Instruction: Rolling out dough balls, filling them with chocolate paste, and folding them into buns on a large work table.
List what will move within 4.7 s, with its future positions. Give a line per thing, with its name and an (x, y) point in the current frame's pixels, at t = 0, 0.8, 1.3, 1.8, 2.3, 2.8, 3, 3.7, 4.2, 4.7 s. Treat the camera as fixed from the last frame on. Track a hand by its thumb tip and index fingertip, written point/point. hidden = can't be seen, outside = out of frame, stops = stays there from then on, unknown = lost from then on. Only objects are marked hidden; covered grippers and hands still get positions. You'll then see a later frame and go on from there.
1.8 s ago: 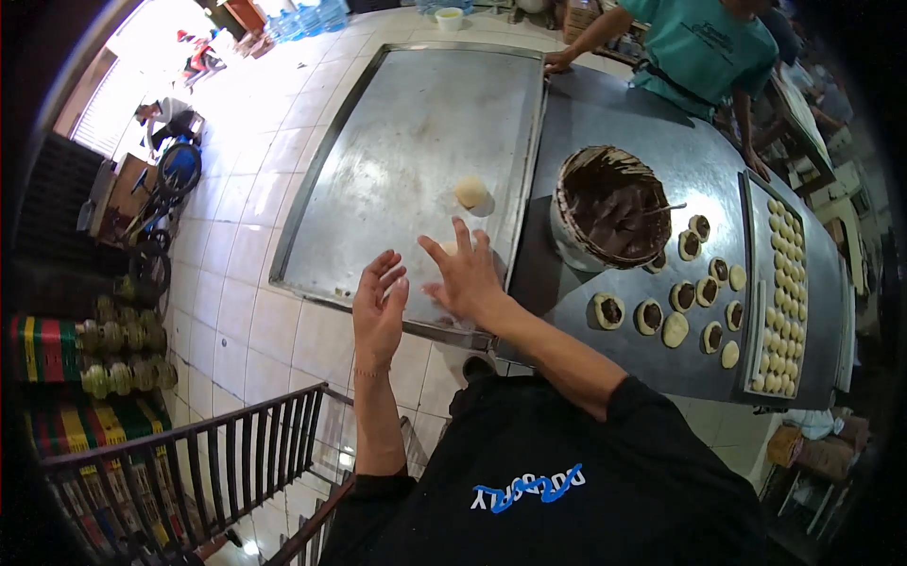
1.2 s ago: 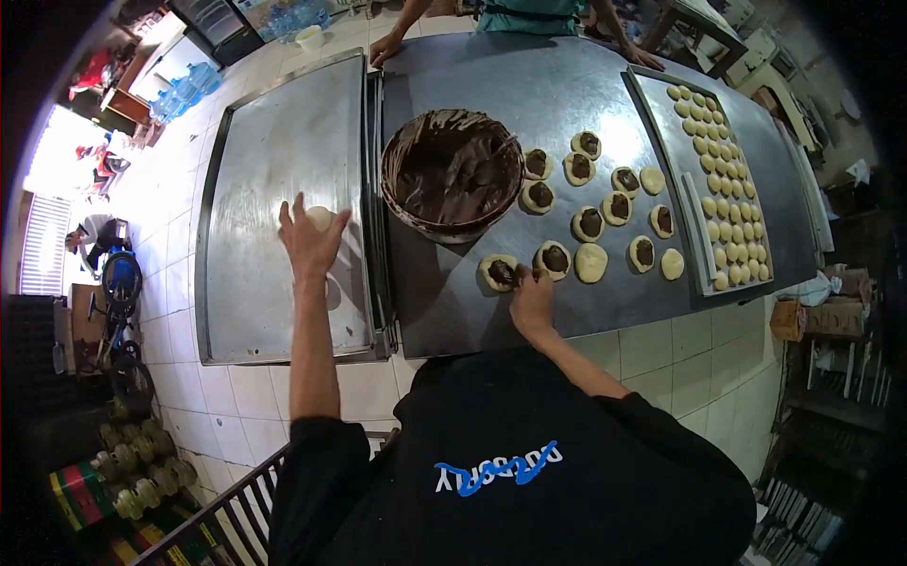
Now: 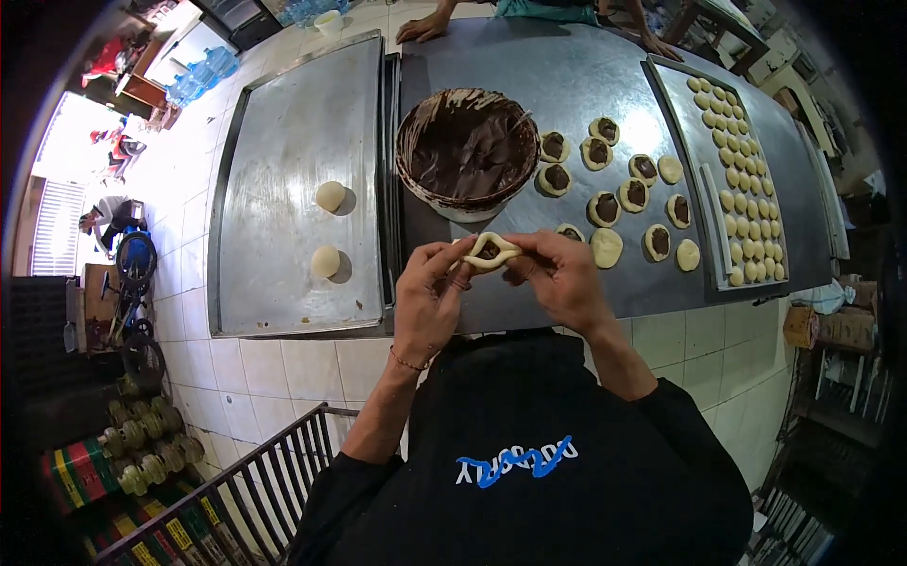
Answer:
chocolate-filled dough piece: (489, 252) (470, 263) (474, 224) (391, 219) (324, 182) (349, 143) (347, 144) (338, 140) stops
chocolate-filled dough piece: (570, 235) hidden hidden hidden hidden hidden hidden (560, 242) (550, 252) (524, 244)
left hand: (469, 269)/(471, 240) (440, 260)/(367, 199) (459, 230)/(436, 201) (364, 227)/(373, 202) (314, 158)/(334, 164) (348, 166)/(335, 132) (361, 157)/(355, 128) (516, 248)/(533, 251) (540, 268)/(531, 229) (497, 263)/(514, 229)
right hand: (511, 273)/(506, 240) (487, 272)/(472, 247) (503, 223)/(493, 203) (414, 209)/(407, 193) (323, 194)/(315, 164) (357, 160)/(366, 124) (389, 249)/(396, 220) (571, 253)/(570, 244) (566, 264)/(562, 251) (538, 261)/(538, 240)

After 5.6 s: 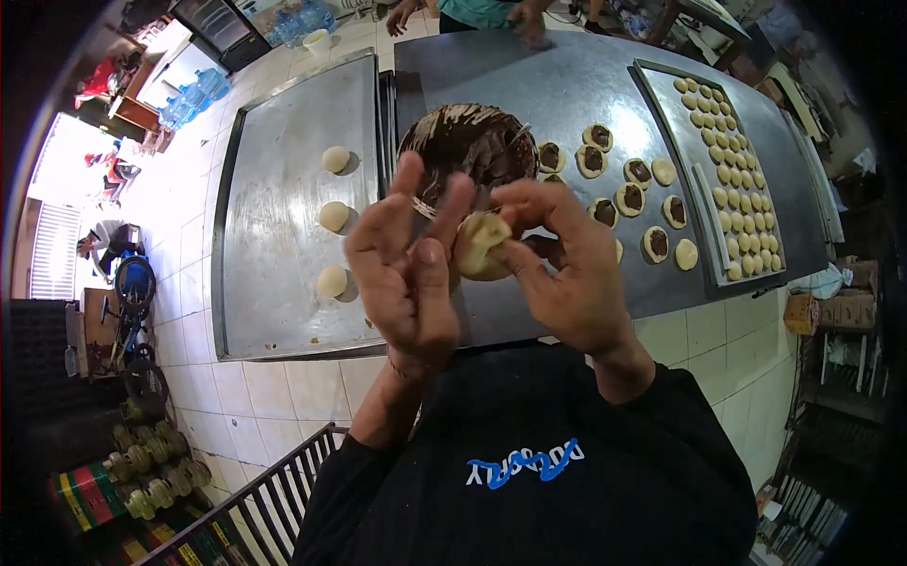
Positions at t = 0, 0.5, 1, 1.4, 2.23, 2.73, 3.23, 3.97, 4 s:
chocolate-filled dough piece: (482, 246) (486, 260) (426, 295) (277, 314) (290, 308) stops
chocolate-filled dough piece: (604, 212) (604, 212) (604, 212) (604, 212) (604, 212) (601, 213) (536, 239) (506, 260) (506, 262)
left hand: (455, 242)/(423, 202) (475, 267)/(449, 215) (385, 289)/(433, 275) (294, 310)/(277, 300) (298, 298)/(294, 294) (460, 264)/(465, 243) (492, 231)/(527, 215) (496, 283)/(491, 246) (491, 282)/(489, 246)
right hand: (507, 245)/(492, 211) (518, 257)/(511, 241) (446, 287)/(445, 277) (310, 317)/(298, 296) (463, 297)/(463, 280) (609, 217)/(606, 210) (560, 263)/(543, 232) (526, 288)/(513, 248) (527, 286)/(517, 247)

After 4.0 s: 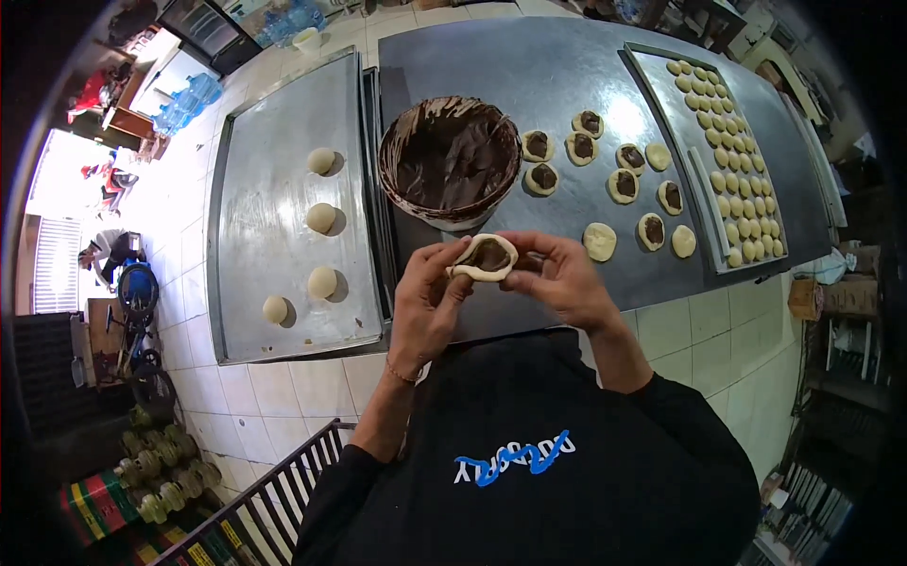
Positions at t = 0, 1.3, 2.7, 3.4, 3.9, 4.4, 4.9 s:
chocolate-filled dough piece: (485, 258) (444, 267) (408, 267) (280, 240) (304, 188) (342, 125) (338, 122)
left hand: (471, 279)/(469, 242) (427, 285)/(376, 235) (341, 267)/(394, 243) (232, 228)/(275, 223) (280, 154)/(309, 161) (315, 140)/(307, 111) (344, 127)/(341, 105)
right hand: (508, 282)/(497, 241) (463, 281)/(456, 256) (417, 239)/(416, 234) (265, 223)/(264, 215) (289, 183)/(290, 169) (337, 131)/(342, 104) (377, 274)/(385, 251)

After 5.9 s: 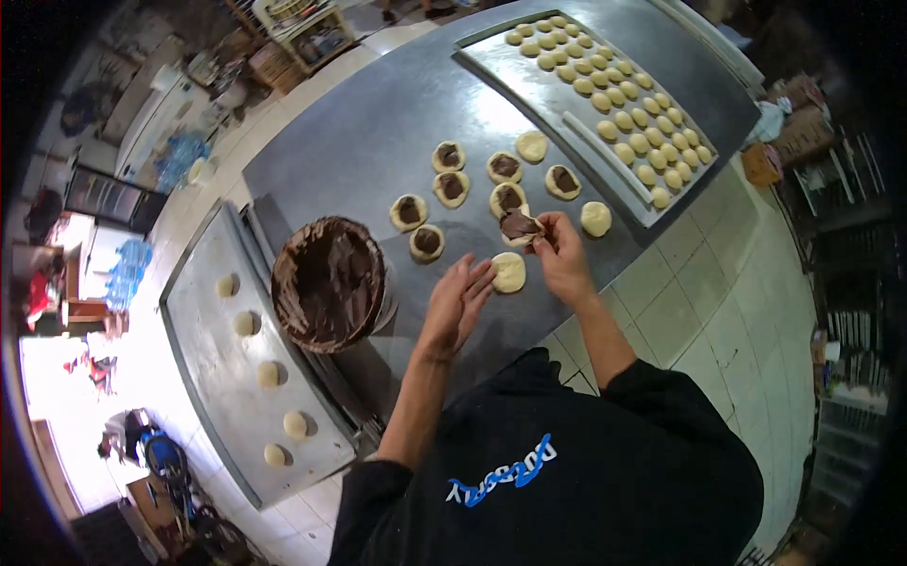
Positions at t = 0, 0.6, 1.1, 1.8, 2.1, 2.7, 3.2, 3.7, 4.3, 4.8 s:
chocolate-filled dough piece: (520, 228) (433, 335) (396, 383) (355, 430) (342, 440) (313, 442) (325, 403) (269, 449) (237, 402) (238, 405)
left hand: (457, 268)/(475, 256) (448, 349)/(419, 315) (404, 374)/(401, 343) (373, 412)/(310, 363) (367, 415)/(292, 391) (331, 413)/(314, 374) (316, 390)/(321, 353) (277, 422)/(298, 418) (262, 414)/(240, 397) (238, 392)/(223, 386)
right hand: (537, 243)/(534, 227) (460, 330)/(458, 312) (435, 363)/(413, 342) (401, 402)/(379, 380) (391, 412)/(370, 393) (360, 406)/(347, 388) (362, 368)/(357, 360) (297, 430)/(286, 425) (266, 408)/(248, 382) (489, 296)/(491, 285)

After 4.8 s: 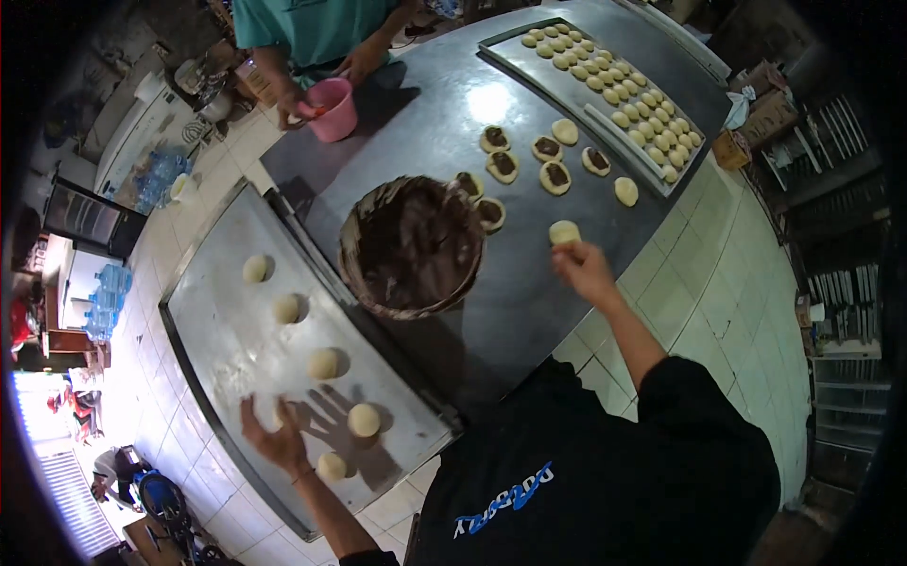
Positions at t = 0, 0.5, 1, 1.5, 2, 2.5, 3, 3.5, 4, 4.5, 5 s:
chocolate-filled dough piece: (556, 177) (535, 195) (525, 281) (516, 303) (514, 334) (516, 322) (444, 329) (266, 279) (241, 221) stops
left hand: (277, 399)/(255, 393) (518, 244)/(516, 235) (530, 293)/(503, 276) (503, 317)/(491, 268) (476, 337)/(392, 330) (498, 332)/(455, 298) (402, 350)/(400, 309) (250, 270)/(258, 267) (248, 238)/(226, 228) (244, 219)/(233, 211) (489, 320)/(485, 287)
right hand: (556, 261)/(554, 252) (554, 196)/(546, 186) (544, 278)/(529, 265) (545, 290)/(531, 268) (530, 338)/(510, 318) (525, 307)/(517, 296) (451, 312)/(438, 302) (293, 308)/(266, 292) (252, 228)/(244, 206) (500, 121)/(496, 112) (511, 174)/(504, 162)

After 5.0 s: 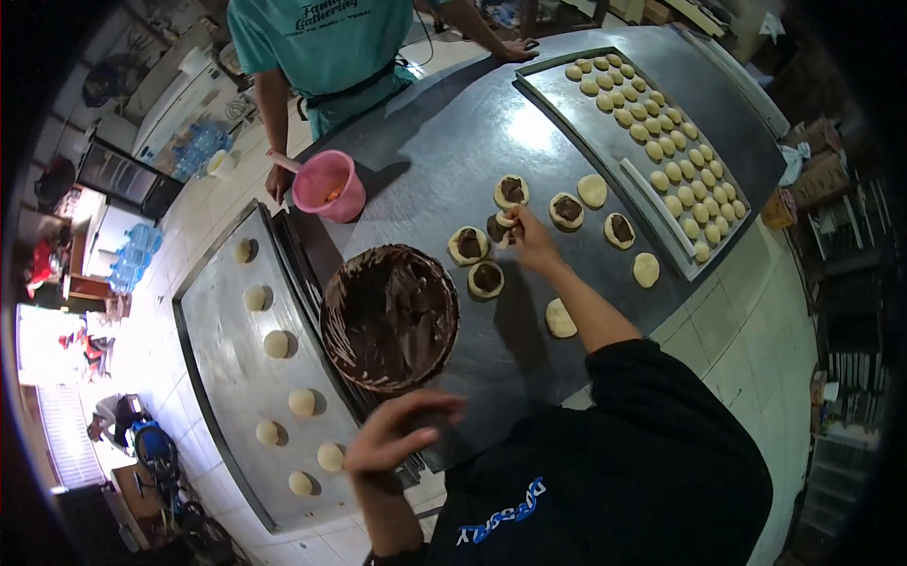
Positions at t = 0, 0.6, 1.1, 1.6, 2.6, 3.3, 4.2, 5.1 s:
chocolate-filled dough piece: (506, 221) (495, 391) (461, 432) (439, 517) (407, 523) (337, 479) (245, 383) (248, 384)
left hand: (425, 428)/(437, 385) (463, 384)/(469, 366) (446, 426)/(441, 393) (427, 484)/(348, 480) (411, 510)/(373, 446) (322, 474)/(329, 430) (254, 384)/(232, 377) (253, 413)/(225, 394)
right hand: (516, 231)/(511, 216) (525, 381)/(514, 370) (484, 428)/(470, 396) (457, 475)/(440, 446) (432, 495)/(407, 485) (368, 469)/(355, 454) (252, 394)/(245, 376) (550, 309)/(552, 302)

